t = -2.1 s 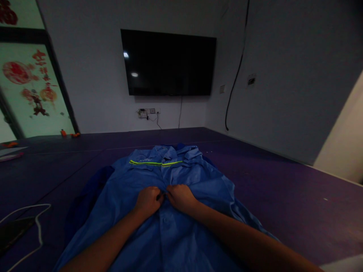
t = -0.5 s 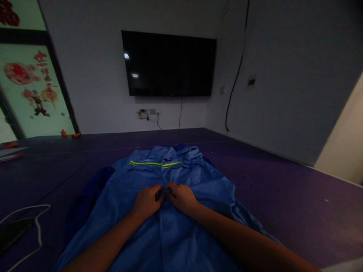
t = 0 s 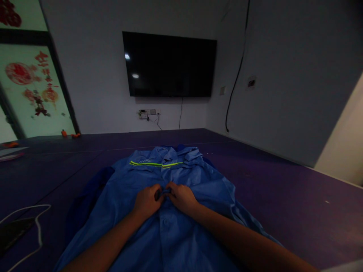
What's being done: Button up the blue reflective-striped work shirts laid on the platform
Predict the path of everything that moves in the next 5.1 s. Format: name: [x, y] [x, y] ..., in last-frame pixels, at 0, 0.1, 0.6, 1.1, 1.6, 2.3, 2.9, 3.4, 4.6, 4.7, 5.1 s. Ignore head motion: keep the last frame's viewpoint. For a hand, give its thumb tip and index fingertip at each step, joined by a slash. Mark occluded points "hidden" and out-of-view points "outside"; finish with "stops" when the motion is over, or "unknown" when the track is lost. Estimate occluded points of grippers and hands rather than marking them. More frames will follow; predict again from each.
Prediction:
left hand: [162, 197]/[161, 196] [163, 196]/[161, 197] [163, 196]/[161, 197] [162, 195]/[160, 196] [163, 194]/[161, 196] [162, 195]/[161, 198] [172, 215]/[161, 220] [167, 224]/[159, 224] [165, 227]/[162, 227] stops
right hand: [168, 195]/[166, 190] [168, 195]/[166, 190] [169, 195]/[167, 190] [168, 195]/[167, 189] [169, 194]/[166, 189] [167, 195]/[167, 190] [176, 184]/[171, 181] [166, 212]/[173, 219] [167, 234]/[170, 232] stops

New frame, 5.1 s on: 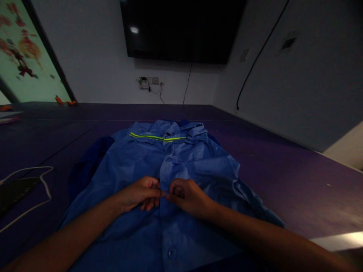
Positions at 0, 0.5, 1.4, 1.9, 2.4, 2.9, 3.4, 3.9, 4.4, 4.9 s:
left hand: [166, 193]/[160, 194] [166, 194]/[158, 193] [161, 196]/[164, 194] [163, 198]/[164, 192] [164, 199]/[166, 195] [167, 202]/[168, 197] [169, 203]/[168, 196] [163, 198]/[164, 197] stops
right hand: [167, 198]/[170, 198] [167, 197]/[173, 198] [167, 197]/[172, 199] [168, 196]/[172, 198] [167, 194]/[173, 199] [165, 201]/[173, 200] [173, 201]/[173, 200] [174, 201]/[171, 200] [174, 200]/[172, 198] [171, 201]/[173, 198]

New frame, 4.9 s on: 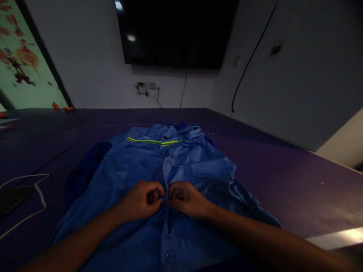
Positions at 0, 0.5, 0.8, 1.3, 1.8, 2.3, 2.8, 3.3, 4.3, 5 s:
left hand: [160, 202]/[163, 201] [166, 195]/[155, 206] [164, 196]/[155, 202] [165, 197]/[157, 204] [163, 200]/[163, 198] [167, 202]/[164, 201] [162, 204]/[169, 199] [161, 200]/[171, 196] [166, 201]/[170, 198] [166, 198]/[169, 203]
right hand: [169, 205]/[170, 202] [167, 199]/[168, 201] [165, 199]/[169, 201] [168, 201]/[170, 201] [168, 198]/[169, 200] [164, 199]/[169, 202] [169, 201]/[169, 203] [172, 201]/[169, 202] [169, 208]/[168, 202] [170, 208]/[167, 202]

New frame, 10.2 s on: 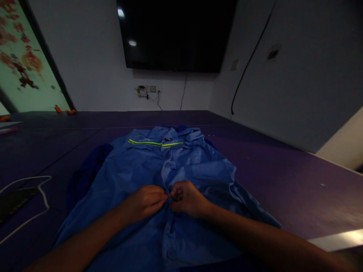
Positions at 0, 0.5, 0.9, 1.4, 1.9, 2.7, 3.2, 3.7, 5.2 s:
left hand: [165, 202]/[170, 204] [166, 199]/[170, 201] [166, 199]/[169, 202] [166, 199]/[170, 202] [166, 191]/[163, 197] [169, 221]/[156, 217] [166, 192]/[152, 198] [161, 183]/[154, 189] [166, 199]/[157, 208]
right hand: [171, 211]/[171, 202] [168, 208]/[170, 199] [170, 211]/[169, 201] [171, 211]/[170, 201] [170, 198]/[172, 194] [172, 184]/[172, 182] [169, 208]/[165, 204] [175, 196]/[168, 197] [166, 213]/[165, 205]

